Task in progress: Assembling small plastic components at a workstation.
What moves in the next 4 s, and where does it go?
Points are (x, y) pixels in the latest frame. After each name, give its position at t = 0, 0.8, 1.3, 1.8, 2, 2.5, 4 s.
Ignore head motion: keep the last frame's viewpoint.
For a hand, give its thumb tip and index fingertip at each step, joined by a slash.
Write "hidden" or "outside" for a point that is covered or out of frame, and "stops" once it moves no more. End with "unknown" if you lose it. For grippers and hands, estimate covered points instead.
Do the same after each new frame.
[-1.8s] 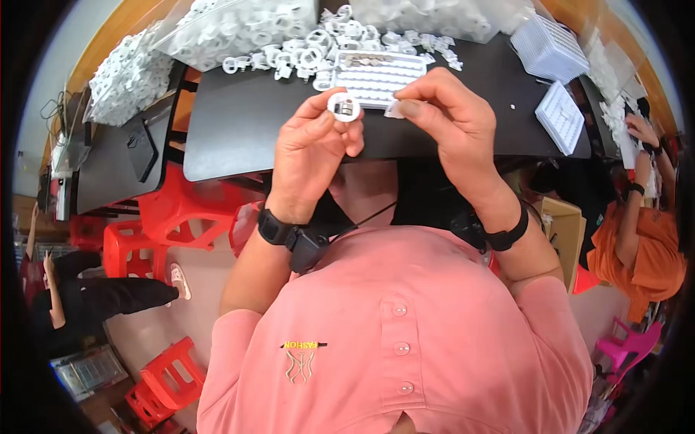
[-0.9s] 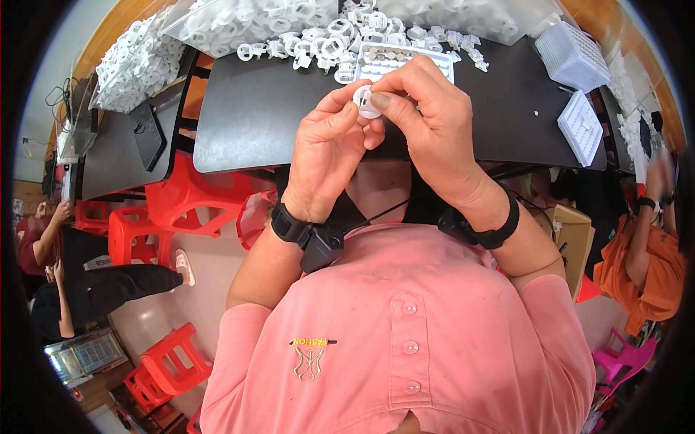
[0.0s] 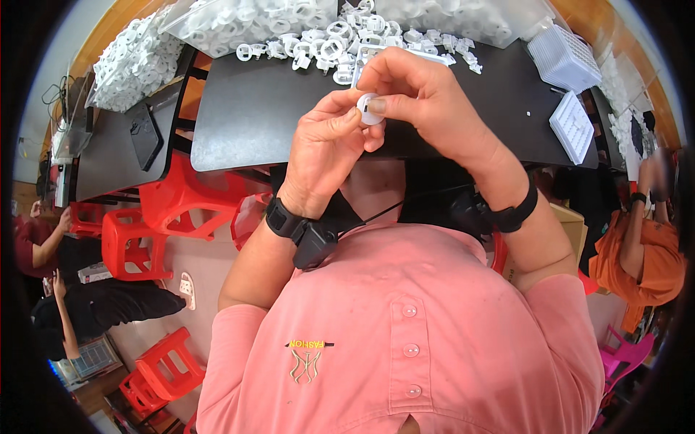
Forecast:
white plastic ring housing: (369, 109) (373, 107) (423, 46) hidden hidden hidden hidden
small white plastic cover: (372, 110) (377, 108) (425, 47) hidden hidden hidden hidden
white plastic ring housing: (343, 75) (343, 75) (343, 75) (342, 72) (340, 71) (325, 91) (347, 99)
left hand: (352, 107)/(367, 94) (355, 105)/(368, 93) (350, 102)/(368, 81) (333, 84)/(333, 66) (343, 83)/(346, 65) (332, 102)/(332, 86) (323, 98)/(344, 80)
right hand: (370, 105)/(367, 91) (374, 102)/(366, 91) (435, 43)/(426, 33) (439, 60)/(438, 48) (420, 109)/(425, 105) (427, 110)/(432, 106) (390, 54)/(381, 49)

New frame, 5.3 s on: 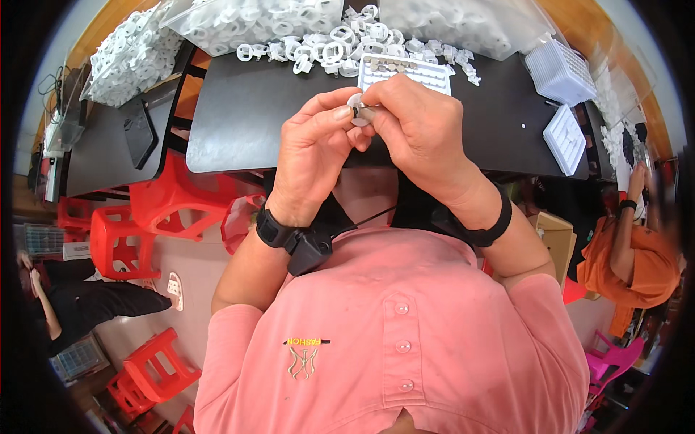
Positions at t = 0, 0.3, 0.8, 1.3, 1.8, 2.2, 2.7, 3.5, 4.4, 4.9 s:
white plastic ring housing: (358, 110) (349, 105) (348, 90) (362, 99) (357, 115) (354, 117) (355, 115) (354, 115) (358, 116) (359, 115)
silver button battery: (363, 112) (357, 127) (324, 160) (336, 165) (362, 117) stops
left hand: (338, 107)/(354, 92) (330, 100)/(345, 86) (324, 87)/(344, 73) (338, 93)/(358, 81) (337, 110)/(354, 97) (338, 114)/(353, 97) (337, 114)/(353, 98) (332, 109)/(354, 97) (338, 110)/(358, 98) (340, 110)/(359, 98)
right hand: (381, 110)/(376, 104) (373, 134)/(370, 133) (338, 162)/(334, 155) (344, 172)/(345, 166) (372, 121)/(371, 114) (367, 122)/(369, 123) (372, 111)/(370, 114) (419, 65)/(411, 58) (415, 65)/(408, 65) (414, 73)/(408, 69)

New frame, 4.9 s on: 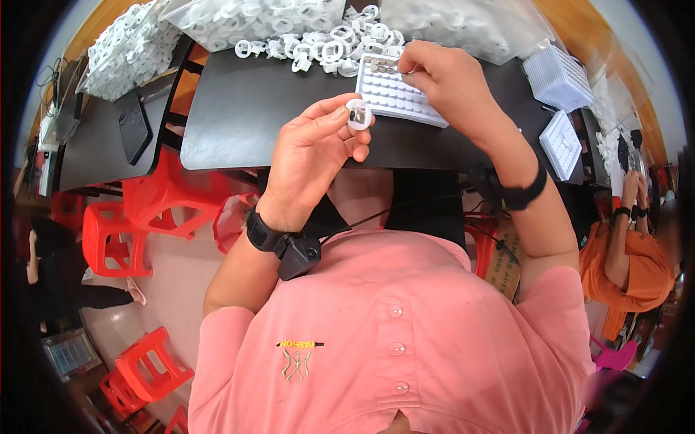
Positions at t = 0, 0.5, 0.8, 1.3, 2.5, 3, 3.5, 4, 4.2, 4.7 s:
white plastic ring housing: (358, 114) (359, 116) (357, 115) (350, 112) (359, 113) (372, 118) (376, 119) (384, 119) (382, 124) (366, 127)
left hand: (339, 108)/(358, 97) (341, 110)/(359, 100) (341, 111)/(357, 100) (334, 107)/(350, 95) (338, 105)/(362, 94) (359, 113)/(376, 102) (374, 132)/(378, 104) (389, 138)/(387, 107) stops
right hand: (414, 73)/(408, 70) (380, 119)/(375, 115) (371, 119)/(374, 118) (362, 113)/(366, 114) (377, 107)/(380, 109) (385, 116)/(389, 119) (386, 127)/(390, 121) (398, 124)/(399, 122) (395, 129)/(399, 124) (392, 128)/(394, 125)

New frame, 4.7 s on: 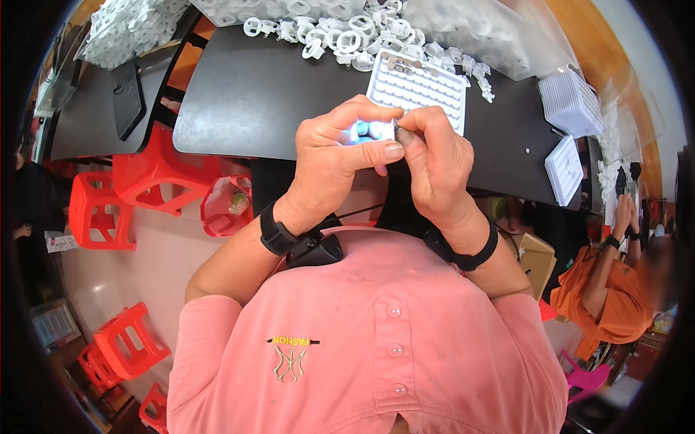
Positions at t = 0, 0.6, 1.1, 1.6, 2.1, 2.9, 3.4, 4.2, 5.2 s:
white plastic ring housing: (378, 130) (390, 128) (388, 132) (390, 132) (386, 129) (370, 122) (368, 113) stops
small white plastic cover: (488, 97) (488, 97) (488, 97) (488, 97) (488, 97) (488, 132) (479, 176) (372, 116) (368, 116)
silver button battery: hidden hidden hidden hidden (388, 130) (373, 123) (371, 115) hidden hidden
left hand: (398, 147)/(402, 117) (399, 145)/(404, 111) (396, 148)/(402, 113) (397, 149)/(406, 117) (378, 136)/(395, 107) (358, 123)/(377, 99) (346, 109)/(372, 89) (343, 100)/(368, 90) (349, 104)/(367, 92)
right hand: (404, 134)/(407, 131) (407, 136)/(411, 132) (408, 138)/(411, 136) (410, 141)/(410, 138) (496, 100)/(494, 97) (495, 142)/(499, 139) (480, 183)/(489, 177) (386, 109)/(382, 108) (388, 107)/(388, 103)

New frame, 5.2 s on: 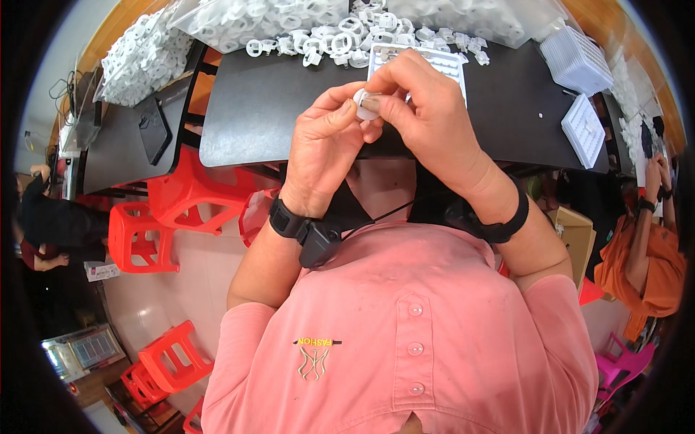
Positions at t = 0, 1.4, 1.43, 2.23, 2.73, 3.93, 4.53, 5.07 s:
white plastic ring housing: (312, 55) (312, 55) (312, 55) (310, 56) (306, 73) (383, 100) (393, 108) (396, 111)
left hand: (347, 97)/(363, 84) (353, 102)/(368, 89) (354, 102)/(369, 90) (316, 73)/(313, 59) (317, 78)/(308, 71) (353, 82)/(387, 81) (366, 94)/(392, 99) (375, 107)/(390, 100)
right hand: (382, 94)/(380, 89) (380, 96)/(374, 88) (379, 98)/(373, 90) outside (430, 100)/(432, 92) (407, 83)/(383, 48) (403, 87)/(382, 48) (404, 126)/(404, 97)

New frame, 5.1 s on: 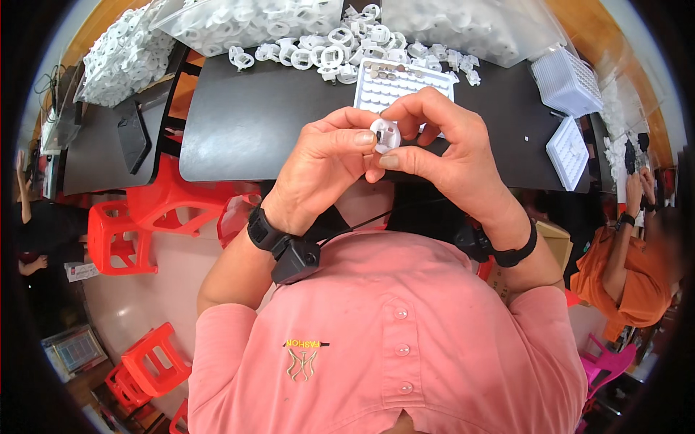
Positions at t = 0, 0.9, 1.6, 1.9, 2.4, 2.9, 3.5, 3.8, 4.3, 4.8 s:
white plastic ring housing: (384, 136) (352, 125) (359, 125) (361, 125) (358, 104) (347, 110) (343, 122) (339, 127) stops
silver button battery: hidden hidden (432, 67) (432, 67) (386, 107) (322, 169) (349, 120) (344, 123) stops
left hand: (363, 132)/(378, 124) (334, 118)/(355, 108) unknown
right hand: (392, 154)/(394, 123) (428, 75)/(423, 68) (429, 80)/(423, 72) (429, 77)/(424, 71) (342, 172)/(341, 169) (334, 174)/(326, 166) (357, 122)/(360, 112) (355, 124)/(355, 121) (354, 127)/(354, 128) (353, 127)/(351, 128)

